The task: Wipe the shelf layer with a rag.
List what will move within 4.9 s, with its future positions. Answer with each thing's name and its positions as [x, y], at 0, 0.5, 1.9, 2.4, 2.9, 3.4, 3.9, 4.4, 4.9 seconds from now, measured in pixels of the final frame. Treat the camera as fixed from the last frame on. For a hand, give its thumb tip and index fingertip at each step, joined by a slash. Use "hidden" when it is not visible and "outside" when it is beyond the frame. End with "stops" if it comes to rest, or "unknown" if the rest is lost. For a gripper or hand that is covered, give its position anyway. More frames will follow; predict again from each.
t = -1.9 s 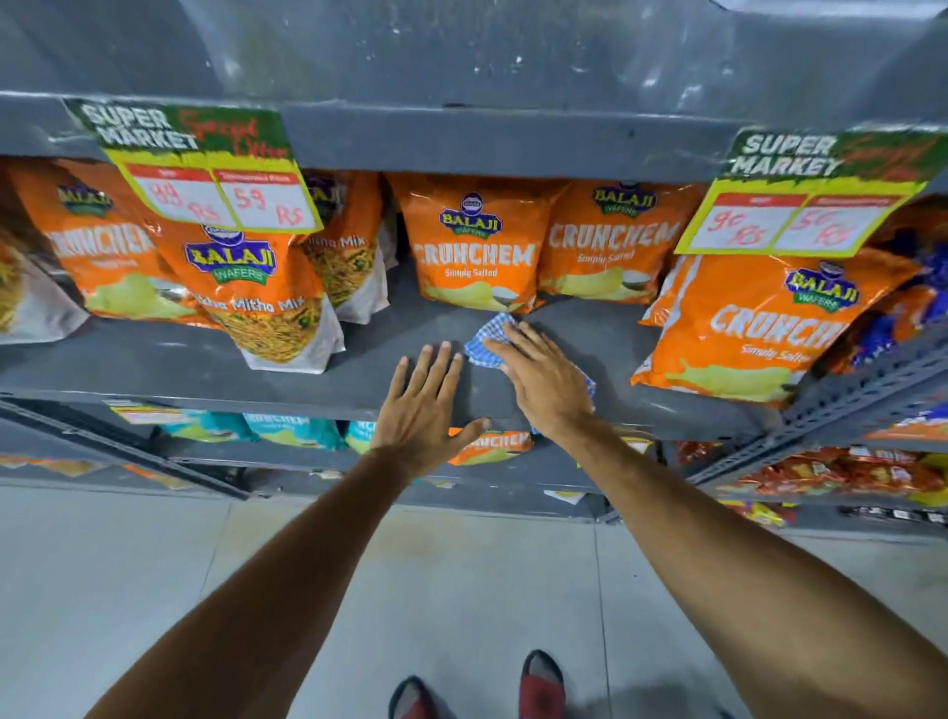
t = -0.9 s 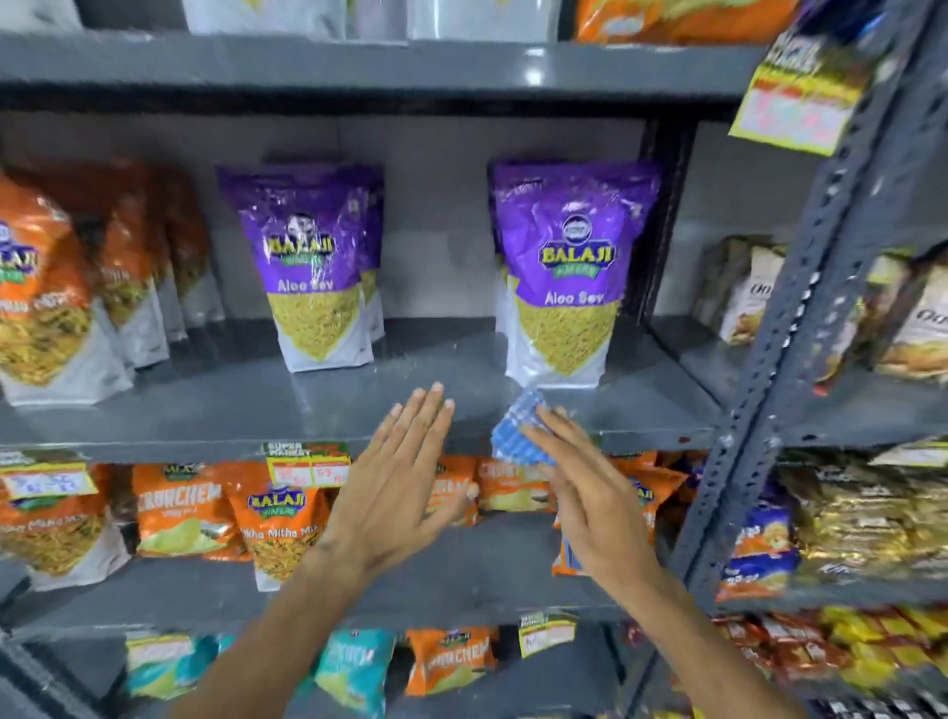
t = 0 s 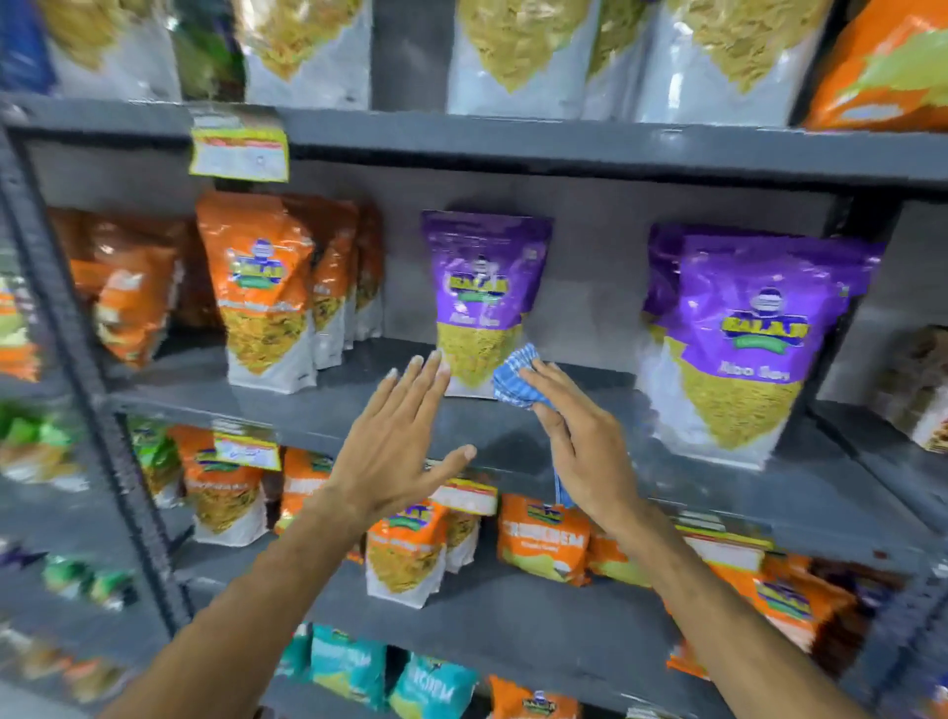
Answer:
blue checkered rag: [518, 383] [174, 339] [161, 354] [242, 350] [191, 364] [158, 381] [150, 384] [238, 402] [377, 371]
left hand: [469, 444]/[441, 367] [85, 339]/[55, 268] [75, 266]/[35, 212] [82, 269]/[36, 212] [79, 268]/[39, 213] [76, 268]/[35, 212] [72, 279]/[35, 226] [197, 393]/[204, 362] [203, 396]/[206, 361]
right hand: [539, 406]/[525, 371] [190, 357]/[183, 328] [164, 363]/[148, 351] [236, 324]/[251, 318] [182, 343]/[174, 345] [168, 376]/[136, 366] [156, 388]/[139, 376] [249, 407]/[230, 393] [374, 355]/[367, 340]

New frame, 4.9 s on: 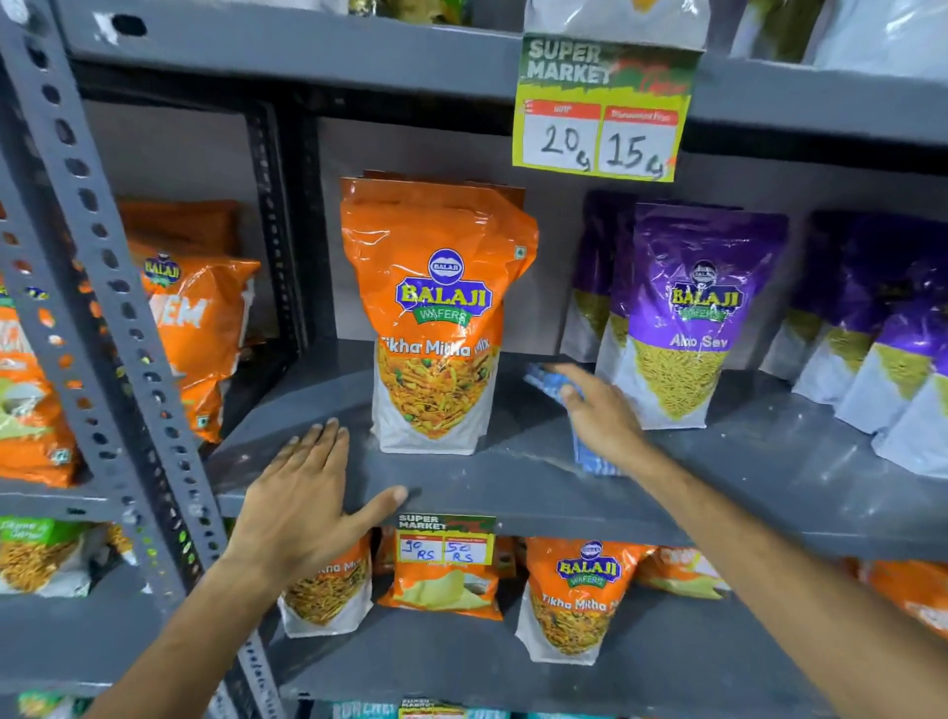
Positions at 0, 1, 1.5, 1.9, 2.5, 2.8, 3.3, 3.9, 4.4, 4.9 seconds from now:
blue checkered rag: [575, 412] [538, 424] [562, 460] [522, 470] [593, 478] [665, 481] [816, 452] [729, 409] [842, 462] [768, 452]
left hand: [399, 488]/[339, 422] [400, 491]/[341, 426] [400, 492]/[340, 427] [400, 491]/[340, 426] [509, 568]/[491, 467] [658, 549]/[599, 437] [722, 540]/[624, 428] [710, 537]/[625, 432] [721, 538]/[629, 434] [712, 538]/[627, 433]
right hand: [569, 392]/[546, 371] [529, 415]/[502, 399] [564, 454]/[536, 430] [514, 474]/[491, 438] [590, 477]/[572, 450] [667, 472]/[646, 443] [811, 409]/[785, 389] [711, 388]/[694, 385] [824, 436]/[801, 418] [777, 451]/[740, 428]

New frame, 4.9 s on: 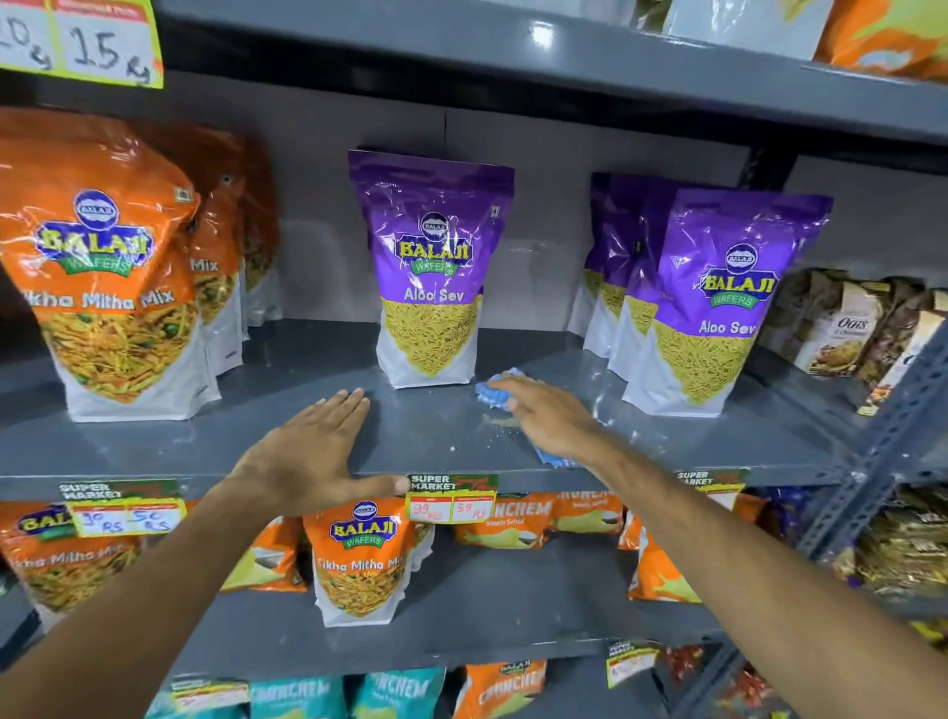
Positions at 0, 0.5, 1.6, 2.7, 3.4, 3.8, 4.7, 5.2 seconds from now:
blue checkered rag: [511, 400] [535, 354] [465, 452] [545, 464] [784, 444] [715, 375] [761, 427] [804, 455]
left hand: [402, 481]/[368, 389] [403, 480]/[367, 384] [407, 480]/[365, 391] [484, 513]/[464, 401] [671, 483]/[587, 392] [671, 482]/[591, 392] [669, 478]/[590, 394] [658, 478]/[594, 395]
right hand: [515, 398]/[492, 380] [530, 341]/[516, 338] [464, 439]/[431, 420] [559, 459]/[527, 436] [801, 421]/[786, 385] [717, 360]/[699, 354] [756, 403]/[732, 396] [808, 425]/[777, 402]

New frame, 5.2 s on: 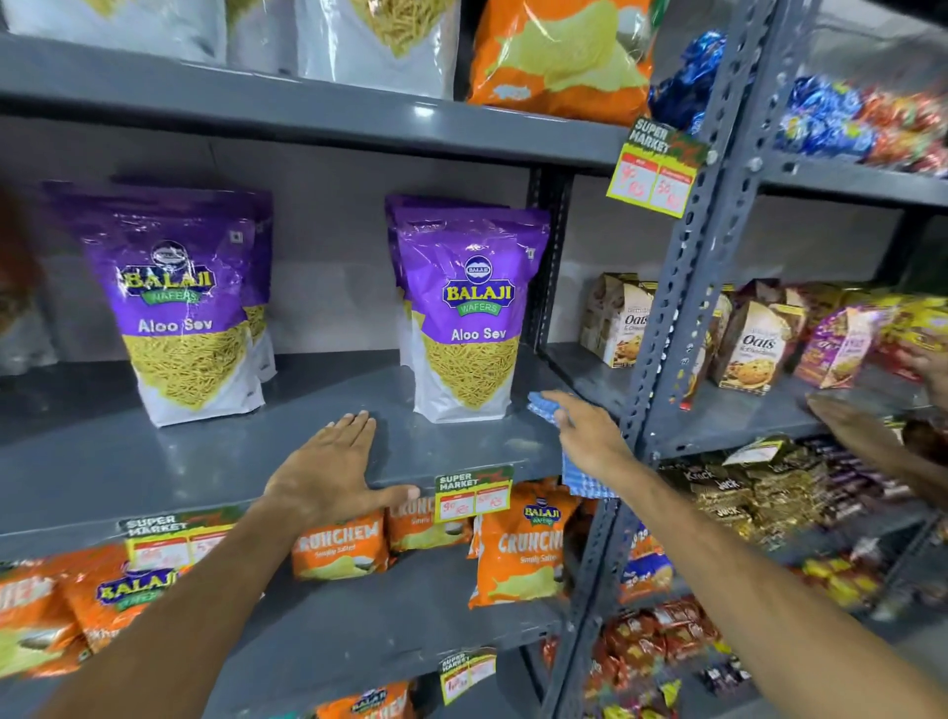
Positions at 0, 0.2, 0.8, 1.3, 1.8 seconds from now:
blue checkered rag: [566, 445] [538, 449] [416, 460] [283, 500] [353, 623]
left hand: [415, 487]/[373, 411] [414, 488]/[371, 411] [341, 508]/[297, 425] [273, 577]/[214, 485] [313, 716]/[276, 650]
right hand: [565, 417]/[544, 398] [529, 451]/[523, 416] [414, 461]/[402, 434] [305, 525]/[261, 491] [381, 631]/[340, 617]

